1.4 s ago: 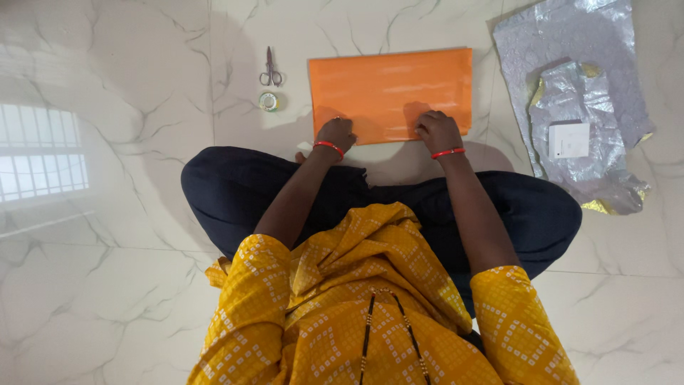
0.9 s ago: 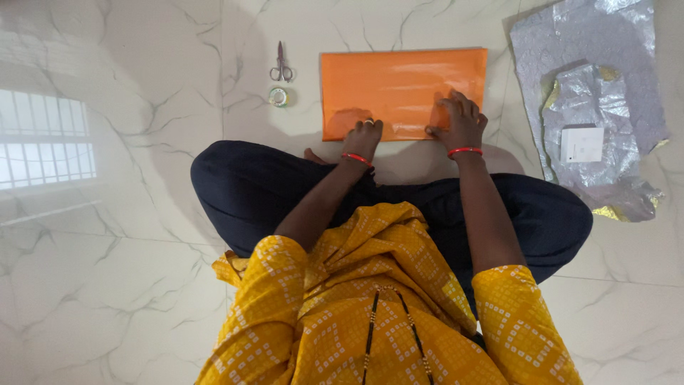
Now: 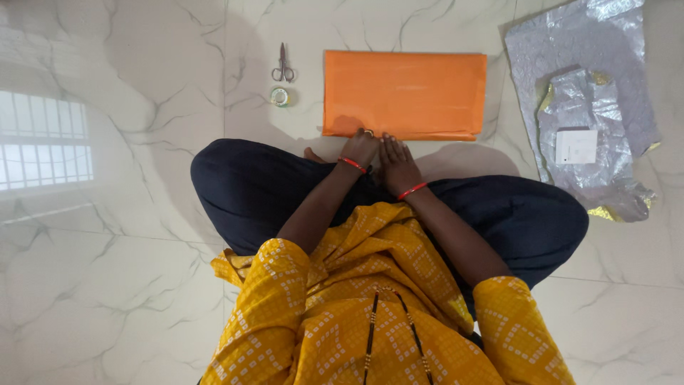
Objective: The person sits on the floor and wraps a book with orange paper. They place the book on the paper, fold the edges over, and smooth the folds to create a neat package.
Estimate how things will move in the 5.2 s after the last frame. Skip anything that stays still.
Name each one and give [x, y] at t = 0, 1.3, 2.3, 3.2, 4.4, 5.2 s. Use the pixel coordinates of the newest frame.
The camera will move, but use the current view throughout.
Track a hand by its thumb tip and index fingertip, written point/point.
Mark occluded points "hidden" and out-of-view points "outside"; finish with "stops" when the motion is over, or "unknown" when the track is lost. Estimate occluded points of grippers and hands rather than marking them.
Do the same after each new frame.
book wrapped in orange paper: [404, 95] [409, 91] [403, 93] [392, 107] [394, 109] [401, 116]
left hand: [374, 145]/[372, 144] [335, 131]/[329, 123] [399, 136]/[398, 97] [392, 141]/[395, 111] [391, 144]/[400, 109] [398, 151]/[378, 99]
right hand: [376, 170]/[381, 140] [412, 166]/[435, 130] [414, 159]/[432, 127] [420, 157]/[423, 131] [412, 134]/[417, 130] [400, 102]/[422, 72]

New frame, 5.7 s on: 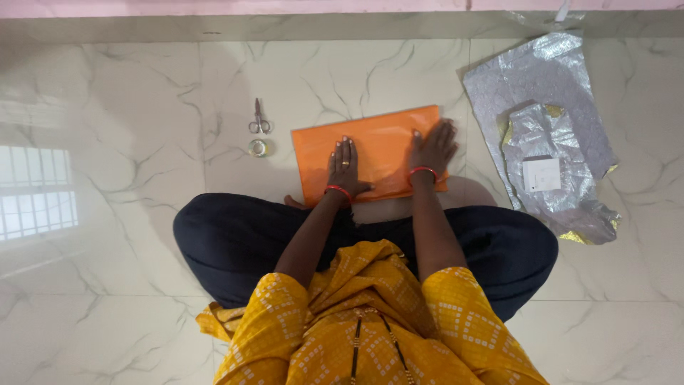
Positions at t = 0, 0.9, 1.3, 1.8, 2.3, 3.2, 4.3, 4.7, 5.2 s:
left hand: [373, 188]/[350, 141] [317, 154]/[302, 152] [322, 148]/[314, 154] [324, 151]/[316, 153] [326, 173]/[303, 163] [318, 171]/[313, 138] [368, 171]/[364, 143] [375, 172]/[366, 138] [374, 171]/[367, 138]
right hand: [417, 132]/[445, 121] [428, 146]/[430, 151] [432, 149]/[435, 157] [441, 153]/[441, 156] [433, 157]/[446, 161] [433, 161]/[443, 142] [344, 154]/[345, 131] [388, 123]/[414, 103] [376, 151]/[390, 125]

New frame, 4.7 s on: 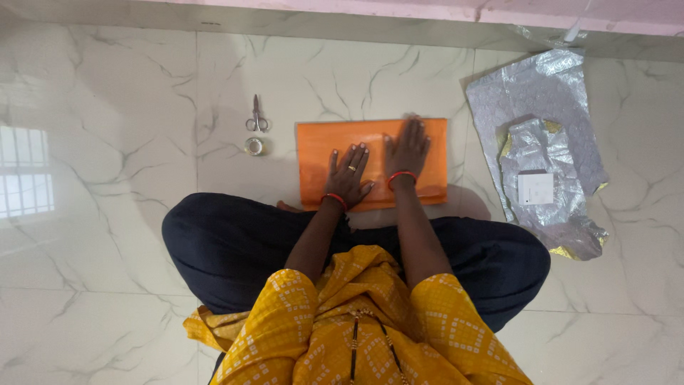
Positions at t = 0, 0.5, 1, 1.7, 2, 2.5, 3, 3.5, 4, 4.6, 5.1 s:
left hand: [372, 183]/[364, 149] [371, 182]/[365, 148] [381, 158]/[376, 142] [343, 137]/[310, 121] [346, 151]/[322, 131] [380, 192]/[373, 158] [380, 204]/[370, 164] [378, 200]/[369, 160] [371, 194]/[371, 161] [385, 155]/[374, 128] [341, 147]/[316, 127]
right hand: [387, 135]/[413, 116] [373, 163]/[389, 137] [378, 157]/[395, 135] [374, 157]/[389, 133] [386, 152]/[403, 131] [370, 163]/[379, 139] [399, 144]/[417, 122] [395, 166]/[410, 144] [378, 178]/[381, 160] [362, 193]/[377, 153] [351, 196]/[378, 152]

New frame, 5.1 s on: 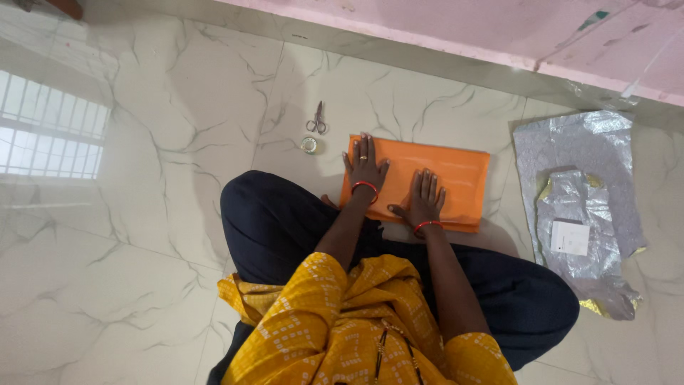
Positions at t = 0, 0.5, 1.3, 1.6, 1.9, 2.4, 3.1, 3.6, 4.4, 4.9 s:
book wrapped in orange paper: [415, 183] [416, 181] [411, 173] [408, 171] [406, 170] [406, 172] [415, 157] [414, 159] [414, 167] [415, 167]
left hand: [388, 160]/[368, 136] [410, 194]/[407, 168] [406, 213]/[405, 159] [403, 208]/[401, 157] [401, 205]/[398, 159] [396, 193]/[400, 179] [393, 187]/[401, 169] [396, 191]/[403, 176] [394, 200]/[398, 197] [392, 202]/[395, 199]
right hand: [386, 208]/[421, 171] [411, 194]/[425, 172] [429, 180]/[457, 165] [414, 188]/[438, 170] [404, 199]/[421, 179] [404, 204]/[419, 180] [403, 203]/[420, 178] [413, 202]/[419, 182] [412, 206]/[413, 198] [415, 202]/[414, 195]

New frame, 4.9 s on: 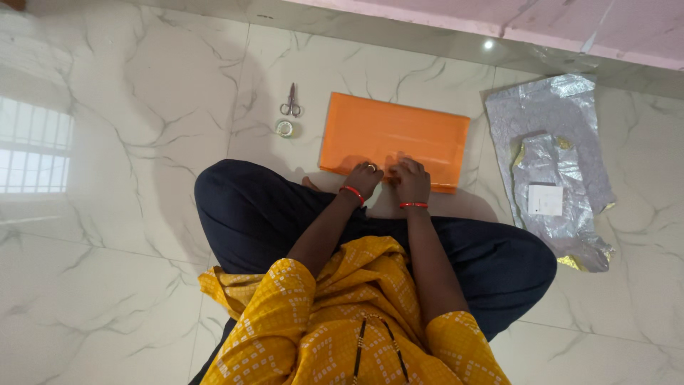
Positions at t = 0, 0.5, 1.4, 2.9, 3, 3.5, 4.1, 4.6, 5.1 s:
book wrapped in orange paper: [394, 142] [398, 133] [397, 144] [392, 141] [392, 140] [394, 133] [399, 122] stops
left hand: [375, 179]/[377, 176] [375, 178]/[384, 171] [377, 181]/[378, 181] [370, 172]/[360, 167] [370, 171]/[358, 166] [358, 158]/[361, 144] [378, 168]/[379, 153] [355, 157]/[352, 135] [350, 155]/[339, 132]
right hand: [397, 178]/[395, 170] [392, 171]/[395, 169] [385, 181]/[386, 173] [418, 180]/[422, 178] [418, 180]/[427, 180] [414, 176]/[433, 181] stops

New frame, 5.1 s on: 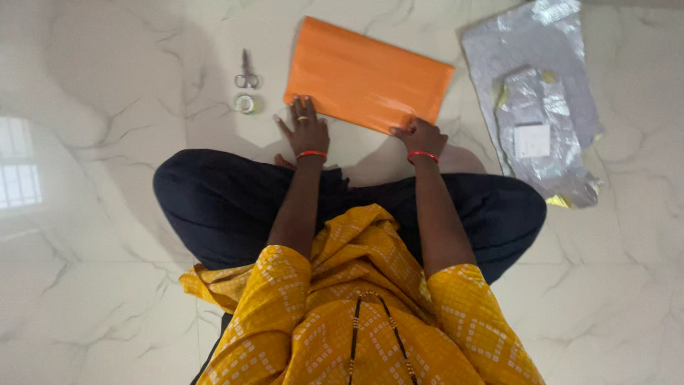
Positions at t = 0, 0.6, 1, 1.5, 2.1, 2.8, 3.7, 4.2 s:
left hand: [321, 123]/[305, 99] [359, 172]/[358, 156] [373, 144]/[368, 109] [375, 141]/[368, 105] [376, 139]/[371, 105] [374, 139]/[369, 104] [376, 141]/[370, 105] [362, 133]/[364, 112]
right hand: [390, 133]/[410, 138] [391, 130]/[410, 134] [495, 111]/[490, 110] [543, 147]/[557, 140] [539, 140]/[551, 144] [521, 155]/[534, 150] [510, 128]/[514, 110] [409, 147]/[392, 128]

